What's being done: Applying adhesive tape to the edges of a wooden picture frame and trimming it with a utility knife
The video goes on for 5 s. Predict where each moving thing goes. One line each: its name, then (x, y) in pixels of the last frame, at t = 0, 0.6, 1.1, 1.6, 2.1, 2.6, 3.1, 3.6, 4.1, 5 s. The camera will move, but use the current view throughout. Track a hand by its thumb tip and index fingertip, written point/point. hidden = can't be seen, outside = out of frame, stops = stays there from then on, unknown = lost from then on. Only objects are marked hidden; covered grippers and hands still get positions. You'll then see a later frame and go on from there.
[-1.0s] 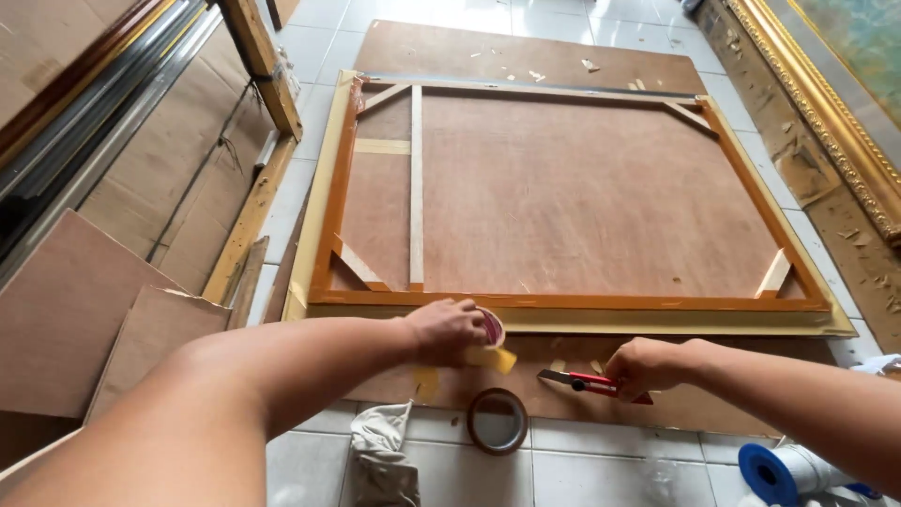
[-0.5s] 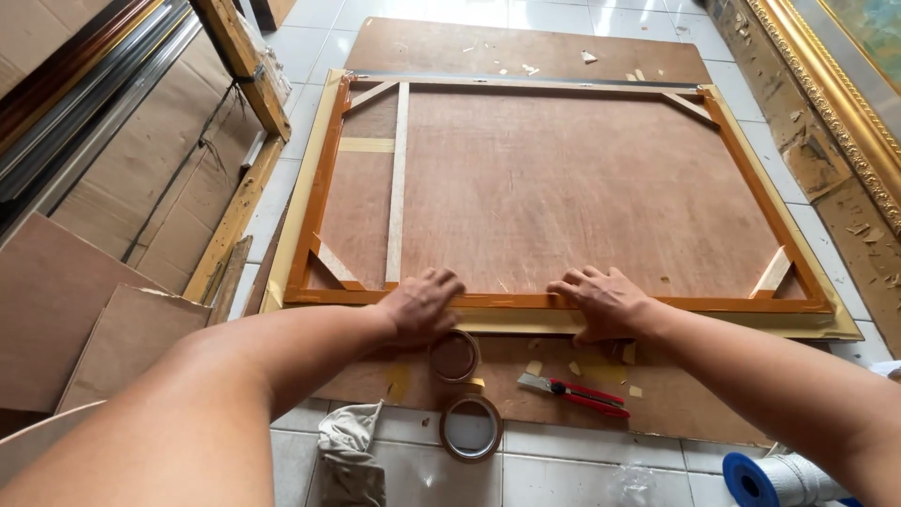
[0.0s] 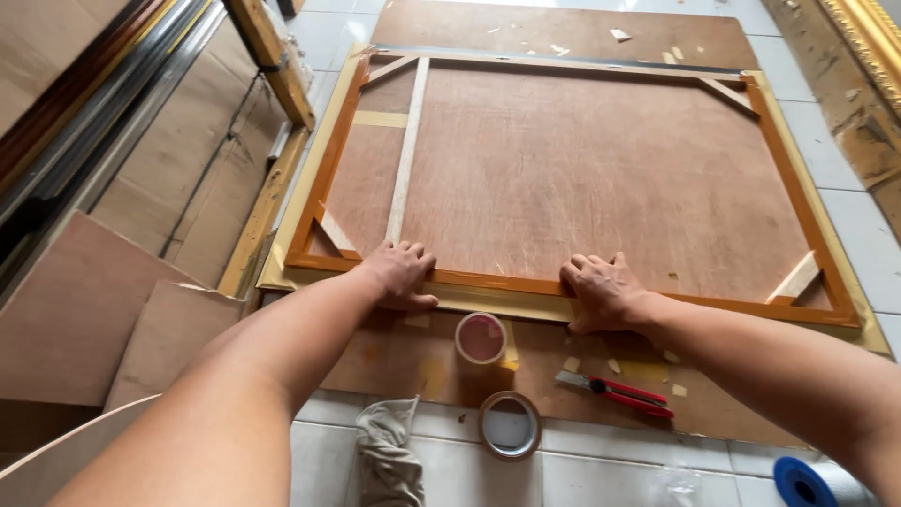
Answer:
off-white cloth rag: (390, 451) (390, 451) (419, 287) (633, 315) (769, 341) (770, 335) (839, 345) (823, 336) (811, 347) (564, 358)
left hand: (434, 302)/(424, 268) (349, 317)/(356, 302) (347, 315)/(370, 292) (578, 339)/(578, 296) (655, 358)/(653, 304) (642, 356)/(651, 302) (641, 356)/(653, 301) (643, 354)/(651, 301) (641, 356)/(649, 304) (540, 355)/(533, 326)
right hand: (575, 329)/(568, 278) (404, 439)/(344, 449) (396, 275)/(407, 263) (660, 341)/(644, 309) (807, 369)/(789, 340) (792, 353)/(796, 340) (865, 345)/(849, 349) (830, 351)/(832, 343) (811, 387)/(838, 361) (589, 372)/(581, 353)

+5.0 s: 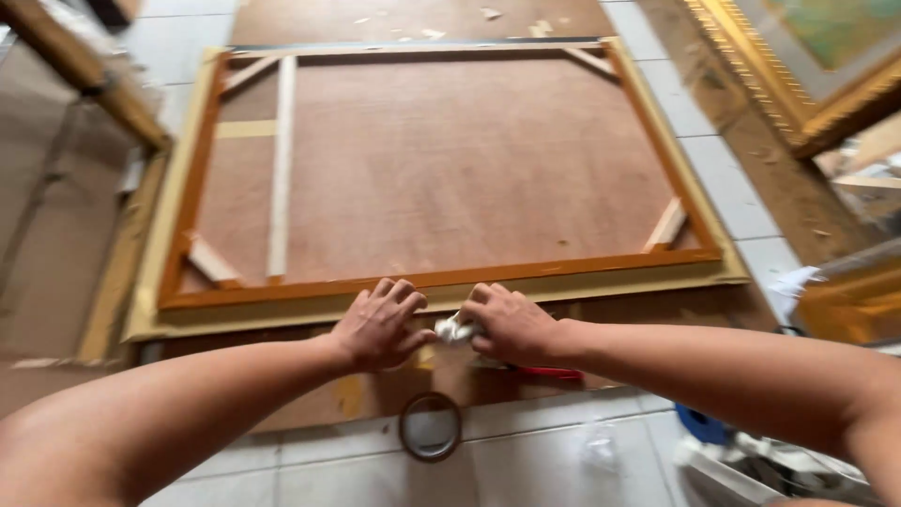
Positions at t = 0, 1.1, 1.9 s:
masking tape roll with red core: hidden (471, 422) (660, 427)
red utility knife: (538, 370) (538, 370) (557, 380)
brown packing tape roll: (429, 427) outside (693, 494)
off-white cloth rag: (453, 331) (555, 390) hidden
left hand: (429, 333)/(420, 306) (407, 442)/(424, 407) (444, 340)/(470, 308)
right hand: (477, 339)/(469, 323) (490, 489)/(459, 480) (581, 399)/(588, 390)

